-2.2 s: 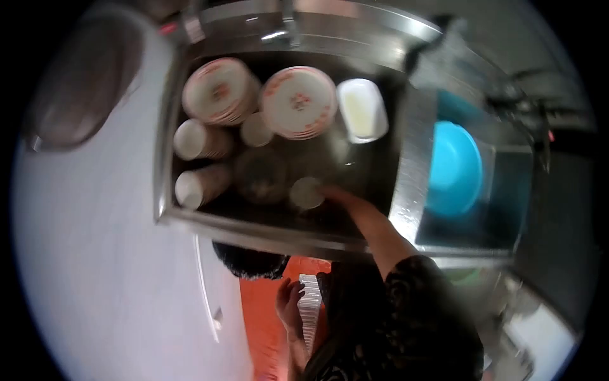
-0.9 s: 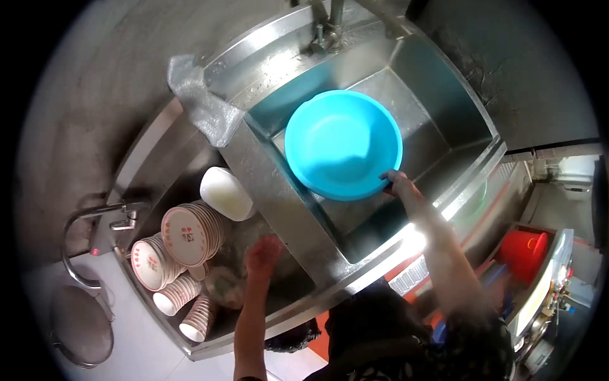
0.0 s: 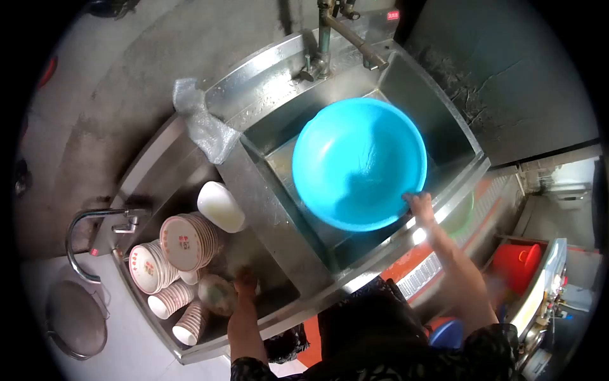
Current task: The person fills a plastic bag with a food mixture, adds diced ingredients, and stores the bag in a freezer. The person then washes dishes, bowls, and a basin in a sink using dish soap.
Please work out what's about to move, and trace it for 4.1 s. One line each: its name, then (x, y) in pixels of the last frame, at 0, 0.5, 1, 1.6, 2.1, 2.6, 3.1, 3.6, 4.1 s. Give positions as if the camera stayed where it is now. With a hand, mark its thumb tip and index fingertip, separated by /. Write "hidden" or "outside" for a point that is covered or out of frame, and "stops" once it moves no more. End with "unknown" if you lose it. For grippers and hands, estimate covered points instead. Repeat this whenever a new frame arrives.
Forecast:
blue plastic basin: (360, 164) (360, 185) (350, 208) (355, 193) (352, 195) (349, 192) (360, 165) (350, 187) (354, 186)
white bowl with red pattern: (182, 242) (182, 242) (182, 242) (184, 242) (184, 255) (228, 287) (236, 278) (258, 229) (259, 214)
left hand: (240, 274)/(241, 270) (285, 181)/(320, 163) (234, 280)/(236, 279) (185, 265)/(191, 272) (179, 279)/(179, 275) (221, 309)/(219, 297) (232, 301)/(229, 292) (242, 265)/(238, 246) (249, 253)/(223, 224)
right hand: (408, 197)/(406, 201) (400, 197)/(393, 171) (401, 207)/(385, 194) (409, 192)/(416, 178) (402, 192)/(400, 185) (396, 178)/(391, 178) (399, 159)/(393, 162) (387, 176)/(381, 176) (401, 188)/(397, 185)

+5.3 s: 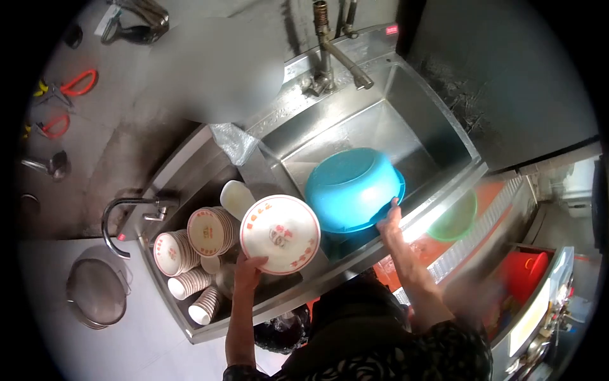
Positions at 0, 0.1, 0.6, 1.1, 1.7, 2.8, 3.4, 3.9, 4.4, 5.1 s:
blue plastic basin: (354, 190) (356, 188) (384, 176) (380, 162) (369, 148) (209, 313) (192, 325) (185, 324) (207, 308) (182, 328)
white bowl with red pattern: (280, 234) (290, 222) (260, 190) (237, 233) (221, 251) hidden (183, 253) stops
pale dishcloth: hidden hidden hidden hidden hidden hidden (261, 273) (244, 277) hidden hidden
left hand: (264, 259)/(262, 241) (272, 248)/(269, 229) (249, 212)/(233, 188) (241, 253)/(237, 248) (226, 264)/(225, 260) (175, 354)/(178, 342) (171, 364)/(174, 355) (182, 348)/(187, 341) (197, 306)/(192, 303) (184, 336)/(185, 332)
right hand: (396, 196)/(384, 192) (395, 198)/(384, 194) (431, 177)/(428, 175) (433, 172)/(428, 171) (430, 163)/(424, 163) (254, 288)/(257, 283) (274, 266)/(278, 263) (254, 262)/(252, 264) (199, 321)/(190, 320) (210, 288)/(195, 275)

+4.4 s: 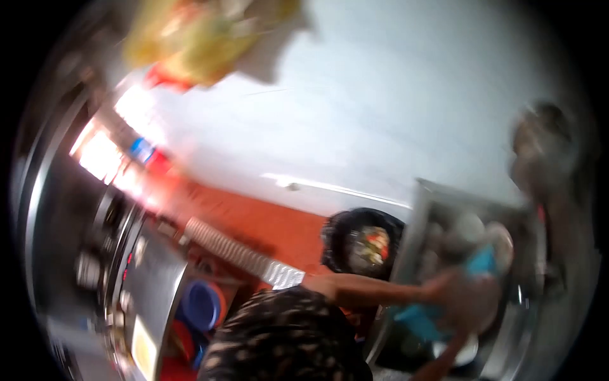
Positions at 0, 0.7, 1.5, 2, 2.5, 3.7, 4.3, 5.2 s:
blue plastic basin: (447, 297) (464, 282) (449, 274) (459, 307) (461, 289) (453, 300) (445, 298) (445, 325)
pale dishcloth: hidden hidden (447, 314) (500, 279) (458, 336) hidden (445, 302) (425, 303)
left hand: (457, 294)/(462, 286) (459, 270)/(456, 260) (434, 262)/(435, 260) (456, 293)/(455, 288) (450, 263)/(452, 262) (415, 290)/(424, 294) (417, 315)/(422, 316) (440, 307)/(448, 311)
right hand: (448, 285)/(457, 274) (452, 305)/(470, 301) (451, 322)/(465, 312) (495, 287)/(499, 274) (448, 331)/(463, 331) (405, 323)/(405, 326) (453, 301)/(448, 298) (416, 326)/(418, 317)

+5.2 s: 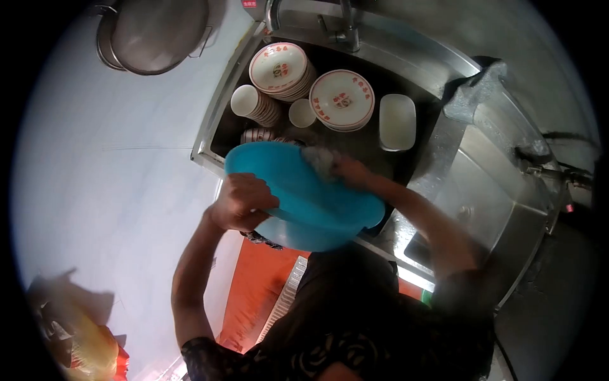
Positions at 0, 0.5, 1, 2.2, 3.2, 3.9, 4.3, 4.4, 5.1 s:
blue plastic basin: (303, 196) (332, 210) (456, 212) (460, 209) stops
pale dishcloth: (322, 162) (347, 166) stops
left hand: (265, 213)/(271, 206) (242, 162)/(239, 160) (438, 201)/(471, 186) (280, 279)/(276, 273) (380, 245)/(386, 235) (378, 255)/(383, 241) (371, 253)/(383, 246) (376, 256)/(389, 249) (323, 367)/(346, 360)
right hand: (344, 180)/(334, 175) (407, 169)/(377, 173) (467, 263)/(466, 251) (443, 213)/(441, 208) (396, 279)/(396, 277) (403, 225)/(404, 226) (393, 263)/(397, 262) (395, 276)/(401, 275) (337, 355)/(339, 349)

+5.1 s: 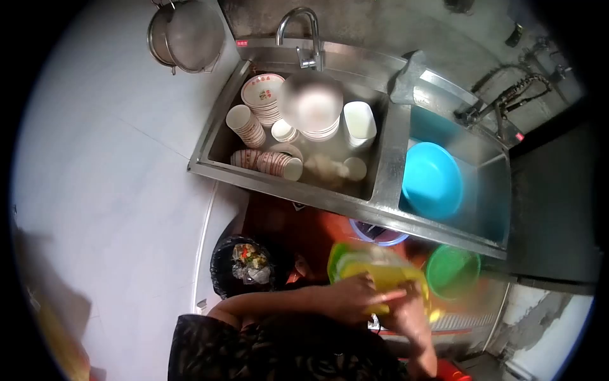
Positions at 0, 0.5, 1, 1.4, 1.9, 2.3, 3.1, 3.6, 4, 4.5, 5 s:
yellow dish soap jug: (379, 278) (275, 201) (258, 199) (260, 196) (255, 194) (251, 194) (250, 197) stops
left hand: (375, 323)/(398, 296) (255, 209)/(248, 189) (235, 200)/(230, 180) (238, 197)/(235, 186) (231, 196)/(231, 183) (230, 195)/(231, 180) (230, 194)/(230, 180) (229, 194)/(228, 180) (229, 194)/(228, 181) (232, 192)/(230, 174) (235, 191)/(233, 174)
right hand: (382, 311)/(382, 296) (271, 167)/(282, 160) (235, 159)/(250, 158) (232, 167)/(248, 163) (219, 172)/(240, 167) (211, 153)/(233, 162) (218, 168)/(237, 162) (220, 169)/(234, 159) (221, 173)/(228, 162) (214, 169)/(233, 162) (210, 167)/(234, 162)

